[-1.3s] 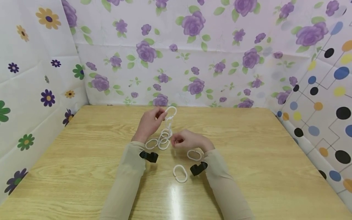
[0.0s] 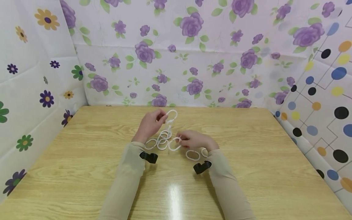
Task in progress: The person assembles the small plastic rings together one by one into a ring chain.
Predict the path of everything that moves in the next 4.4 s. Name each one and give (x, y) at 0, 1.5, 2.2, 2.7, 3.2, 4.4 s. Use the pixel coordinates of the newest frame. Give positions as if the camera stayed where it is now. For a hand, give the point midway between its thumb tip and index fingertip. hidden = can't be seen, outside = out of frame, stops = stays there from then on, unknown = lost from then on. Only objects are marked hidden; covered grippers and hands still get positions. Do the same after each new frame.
white plastic ring chain: (166, 133) (168, 136) (168, 139) (169, 140) (168, 137) (167, 128)
white plastic ring: (175, 144) (180, 127) (182, 125) (179, 124) (172, 118) (165, 113)
left hand: (166, 117) (171, 119) (169, 118) (172, 122) (167, 119) (161, 115)
right hand: (176, 141) (180, 124) (182, 122) (181, 123) (179, 122) (146, 148)

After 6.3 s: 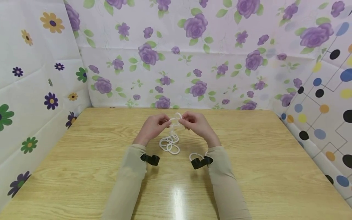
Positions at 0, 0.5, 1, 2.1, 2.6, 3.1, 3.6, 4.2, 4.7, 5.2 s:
white plastic ring: (174, 122) (175, 124) (175, 123) (177, 123) (182, 129) hidden hidden hidden hidden hidden
white plastic ring: (177, 119) (178, 119) (181, 119) (189, 119) (187, 119) (183, 127) stops
white plastic ring: (196, 158) (196, 158) (196, 158) (196, 158) (196, 158) (196, 158) (196, 157) (193, 152) (189, 138) (194, 130)
left hand: (169, 122) (171, 123) (171, 122) (170, 123) (173, 127) (176, 128) stops
right hand: (178, 121) (179, 121) (181, 120) (189, 121) (187, 123) (183, 130) (190, 149) (189, 145) (186, 132) (189, 125)

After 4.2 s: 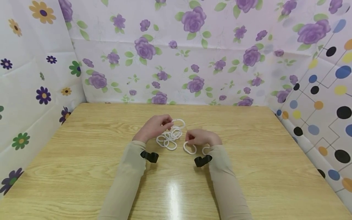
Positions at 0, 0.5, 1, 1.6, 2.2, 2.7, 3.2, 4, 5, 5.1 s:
white plastic ring: (190, 148) (186, 134) (191, 126) (187, 122) (181, 119) (184, 120) (187, 122) (178, 124) (180, 127) (181, 127)
right hand: (186, 142) (183, 129) (186, 121) (188, 117) (184, 117) (186, 117) (187, 117) (178, 121) (196, 145) (198, 148)

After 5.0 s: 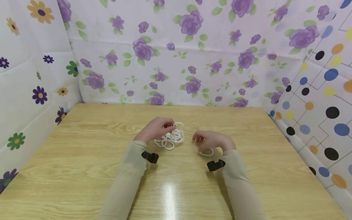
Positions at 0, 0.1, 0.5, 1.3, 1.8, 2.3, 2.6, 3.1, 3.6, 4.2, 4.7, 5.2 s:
white plastic ring chain: (171, 137) (171, 137) (171, 137) (171, 138) (171, 138) (172, 138) (171, 136) (172, 135) (171, 135) (172, 135) (182, 135) (181, 137)
white plastic ring: (178, 127) (178, 127) (178, 128) (178, 129) (179, 130) (180, 130) (181, 125) (181, 122) (181, 122) (182, 123) (199, 128) (204, 129)
white plastic ring: (206, 151) (206, 151) (207, 151) (208, 150) (204, 138) (197, 130) (191, 125) (190, 119) (191, 120) (190, 121) (202, 121) (213, 122)
left hand: (173, 128) (173, 128) (173, 129) (174, 131) (174, 131) (175, 132) (176, 128) (177, 124) (177, 124) (178, 127) (172, 142) (159, 150)
right hand: (193, 145) (195, 148) (198, 149) (198, 144) (197, 133) (195, 126) (192, 124) (191, 120) (190, 120) (191, 120) (198, 117) (212, 116)

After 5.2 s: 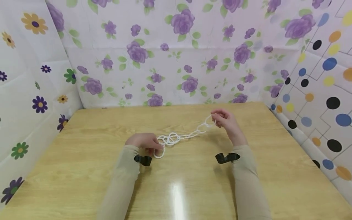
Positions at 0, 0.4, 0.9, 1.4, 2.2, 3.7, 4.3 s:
white plastic ring: (202, 128) (215, 130) (220, 128) (220, 127) (220, 129) stops
white plastic ring: (210, 120) (224, 124) (231, 124) (231, 123) (230, 126) (229, 132) (229, 132)
left hand: (158, 151) (145, 147) (136, 145) (135, 144) (137, 140) (138, 131) (145, 123)
right hand: (209, 114) (223, 116) (230, 117) (230, 117) (231, 123) (234, 126) (220, 118)

